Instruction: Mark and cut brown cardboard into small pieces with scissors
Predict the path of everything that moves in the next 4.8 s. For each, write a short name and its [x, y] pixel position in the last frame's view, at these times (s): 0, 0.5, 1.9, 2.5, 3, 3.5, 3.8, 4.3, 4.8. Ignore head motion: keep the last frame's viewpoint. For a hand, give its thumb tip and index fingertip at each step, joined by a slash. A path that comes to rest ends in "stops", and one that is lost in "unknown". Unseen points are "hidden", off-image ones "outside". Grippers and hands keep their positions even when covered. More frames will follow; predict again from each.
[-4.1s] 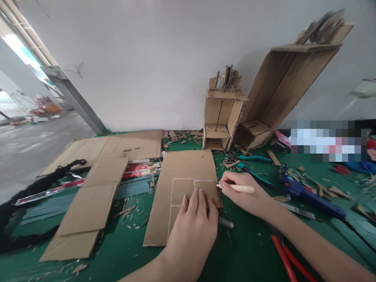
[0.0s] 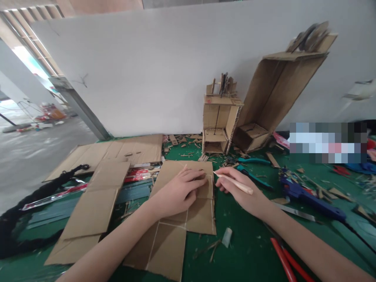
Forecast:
pale pink marker pen: [234, 183] [232, 183] [231, 186] [229, 187] [233, 191] [236, 197] [243, 187] [208, 164] [203, 166]
left hand: [193, 190]/[209, 183] [198, 191]/[203, 188] [199, 195]/[205, 187] [200, 194]/[205, 186] [200, 194]/[206, 186] [200, 194]/[206, 186] [200, 194]/[204, 186] [223, 220]/[204, 186] [223, 219]/[203, 186]
right hand: [220, 177]/[215, 175] [219, 177]/[214, 177] [219, 181]/[217, 184] [218, 183]/[215, 184] [220, 187]/[219, 191] [224, 198]/[223, 204] [226, 184]/[225, 189] [196, 164]/[199, 170] [194, 166]/[197, 173]

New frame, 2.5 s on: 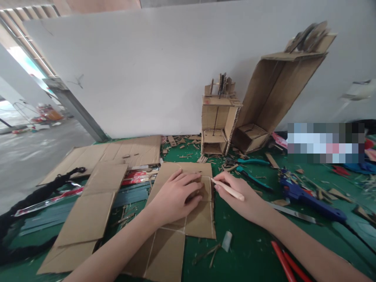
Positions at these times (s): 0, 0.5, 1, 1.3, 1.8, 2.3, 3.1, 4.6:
pale pink marker pen: [229, 190] [233, 194] [235, 200] [242, 189] [207, 166] [202, 168] [226, 169] [194, 173]
left hand: [199, 197]/[204, 189] [199, 197]/[205, 189] [199, 197]/[205, 189] [199, 197]/[204, 188] [222, 224]/[203, 189] [222, 222]/[202, 188] [223, 224]/[202, 189] [234, 234]/[207, 189]
right hand: [218, 185]/[214, 186] [219, 190]/[219, 194] [223, 200]/[223, 207] [225, 187]/[225, 192] [195, 166]/[198, 173] [193, 169]/[195, 176] [216, 171]/[219, 178] [189, 177]/[192, 182]

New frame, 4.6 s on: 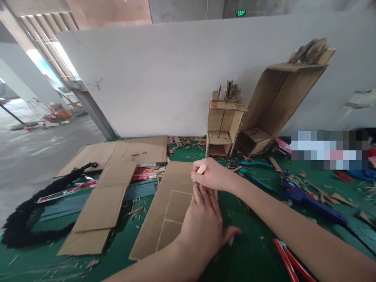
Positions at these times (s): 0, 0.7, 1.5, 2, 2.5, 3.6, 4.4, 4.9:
small cardboard template piece: hidden hidden [185, 165] [176, 165] [146, 193] [150, 189] stops
pale pink marker pen: [201, 171] [197, 175] [240, 166] [222, 182] [217, 174] [221, 177] [222, 189] [152, 130]
translucent pen cap: [231, 240] [231, 240] [231, 240] [231, 240] [231, 240] [198, 170] [210, 186] [162, 122]
left hand: [237, 230]/[212, 188] [238, 230]/[211, 189] [192, 174]/[189, 176] [177, 169]/[173, 166] [161, 176]/[154, 176] [196, 166]/[198, 168] [210, 190]/[212, 194] [146, 141]/[147, 149]
right hand: [196, 175]/[198, 180] [195, 183]/[198, 189] [224, 161]/[219, 165] [210, 179]/[207, 182] [216, 186]/[212, 174] [228, 184]/[217, 178] [221, 193]/[214, 195] [244, 173]/[236, 149]

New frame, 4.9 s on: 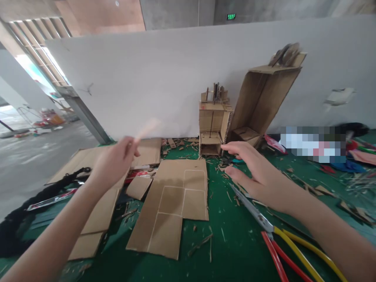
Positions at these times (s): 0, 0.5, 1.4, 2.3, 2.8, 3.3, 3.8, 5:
brown cardboard sheet with white outlines: [173, 204] [173, 204] [177, 205] [170, 198] [153, 186] [149, 187] [148, 191] [150, 191]
pale pink marker pen: [143, 133] [142, 172] hidden hidden hidden hidden hidden hidden
translucent pen cap: [153, 125] [152, 165] hidden hidden hidden hidden hidden hidden
scissors with red and yellow handles: [265, 224] [265, 224] [265, 223] [264, 192] [257, 202] [234, 205] [228, 207] [227, 211]
left hand: [137, 144]/[138, 152] [141, 176]/[129, 181] [170, 171]/[170, 172] [152, 196]/[151, 191] [143, 199]/[140, 187] [129, 196]/[127, 188] [131, 197]/[129, 192] [134, 201]/[129, 202]
right hand: [228, 170]/[221, 148] [227, 187]/[220, 172] [297, 258]/[289, 252] [277, 216]/[242, 218] [264, 242]/[253, 202] [243, 245]/[231, 209] [239, 248]/[227, 204] [232, 242]/[240, 241]

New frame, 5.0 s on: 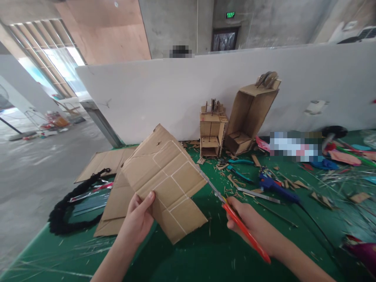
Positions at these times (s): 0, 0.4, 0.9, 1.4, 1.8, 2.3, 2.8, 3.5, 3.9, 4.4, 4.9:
brown cardboard sheet with white outlines: [166, 185] [168, 186] [170, 186] [175, 188] [176, 188] [178, 190] [184, 195] [185, 196] [185, 195] [188, 198] [191, 204]
scissors with red and yellow handles: [220, 197] [222, 200] [225, 200] [225, 198] [226, 200] [228, 203] [230, 204] [234, 205] [233, 204] [236, 207] [235, 203]
left hand: [155, 192]/[151, 194] [156, 193]/[153, 187] [158, 193]/[155, 187] [163, 196]/[159, 187] [163, 196]/[161, 188] [164, 199]/[162, 189] [167, 200]/[165, 189] [171, 203]/[168, 188] [170, 202]/[168, 189] [173, 204]/[171, 193] [175, 205]/[173, 195]
right hand: [223, 218]/[230, 218] [226, 226]/[228, 217] [224, 217]/[231, 217] [226, 226]/[231, 216] [224, 215]/[233, 217] [228, 231]/[231, 225] [231, 229]/[228, 222] [230, 220]/[232, 217] [232, 227]/[234, 225] [230, 219]/[232, 221] unknown

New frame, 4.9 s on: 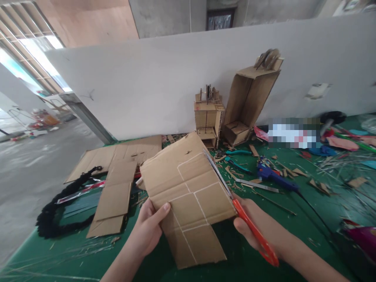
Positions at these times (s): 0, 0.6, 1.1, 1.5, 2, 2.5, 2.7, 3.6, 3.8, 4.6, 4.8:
brown cardboard sheet with white outlines: [187, 199] [188, 199] [184, 201] [171, 194] [165, 188] [178, 198] [184, 201] [182, 189] [168, 169] [162, 167] [161, 172]
scissors with red and yellow handles: [233, 196] [231, 193] [226, 190] [224, 190] [227, 187] [223, 191] [225, 189] [215, 158] [197, 142] [216, 149] [229, 168]
left hand: [170, 202]/[168, 191] [172, 201]/[170, 192] [167, 199]/[162, 187] [160, 194]/[155, 184] [153, 191]/[148, 184] [163, 195]/[159, 186] [169, 200]/[164, 188] [169, 188]/[164, 174] [157, 167]/[156, 160] [152, 160]/[150, 154] [151, 162]/[151, 152]

